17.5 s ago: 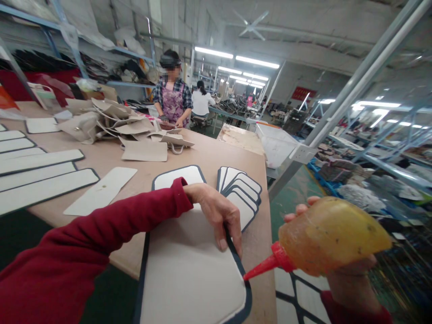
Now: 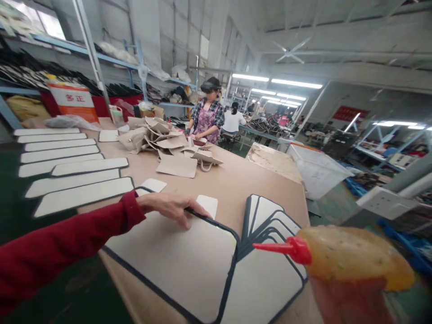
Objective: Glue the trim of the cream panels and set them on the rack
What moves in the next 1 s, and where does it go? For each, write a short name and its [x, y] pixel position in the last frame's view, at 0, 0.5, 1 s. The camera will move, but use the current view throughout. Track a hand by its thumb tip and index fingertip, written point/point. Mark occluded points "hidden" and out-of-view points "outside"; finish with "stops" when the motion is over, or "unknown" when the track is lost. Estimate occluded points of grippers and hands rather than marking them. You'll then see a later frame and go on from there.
cream panel with dark trim: [174, 255] [164, 261] [172, 258]
glue squeeze bottle with red nozzle: [348, 257] [334, 254] [329, 252]
left hand: [188, 232]/[211, 224] [180, 232]/[209, 236] [187, 226]/[212, 231]
right hand: [385, 277]/[356, 240] [359, 251]/[319, 210] [372, 289]/[324, 221]

